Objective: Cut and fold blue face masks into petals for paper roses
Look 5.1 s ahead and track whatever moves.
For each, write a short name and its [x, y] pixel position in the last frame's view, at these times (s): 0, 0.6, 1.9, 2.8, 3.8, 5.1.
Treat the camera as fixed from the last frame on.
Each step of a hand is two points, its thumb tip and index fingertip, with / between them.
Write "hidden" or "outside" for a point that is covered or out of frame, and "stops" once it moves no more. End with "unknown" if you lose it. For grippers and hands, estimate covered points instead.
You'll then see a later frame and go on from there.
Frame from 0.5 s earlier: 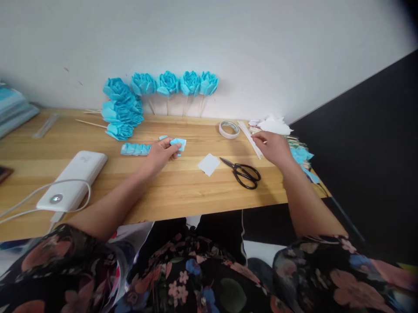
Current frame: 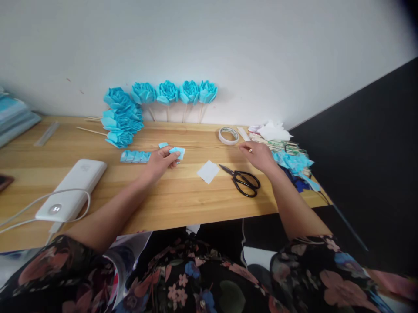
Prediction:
blue face mask piece: [178, 154] [182, 157] [165, 143] [182, 162] stops
white tape roll: [229, 135] [228, 135] [185, 141] [193, 151] [191, 152] [189, 146]
left hand: [182, 153]/[178, 157] [187, 157]/[181, 162] [170, 142]/[168, 148] [188, 163]/[179, 167] [184, 161]/[178, 166] [188, 163]/[184, 166]
right hand: [243, 149]/[239, 148] [231, 142]/[228, 139] [202, 146]/[194, 143] [203, 150]/[207, 155] [201, 155]/[190, 149] [207, 151]/[198, 141]

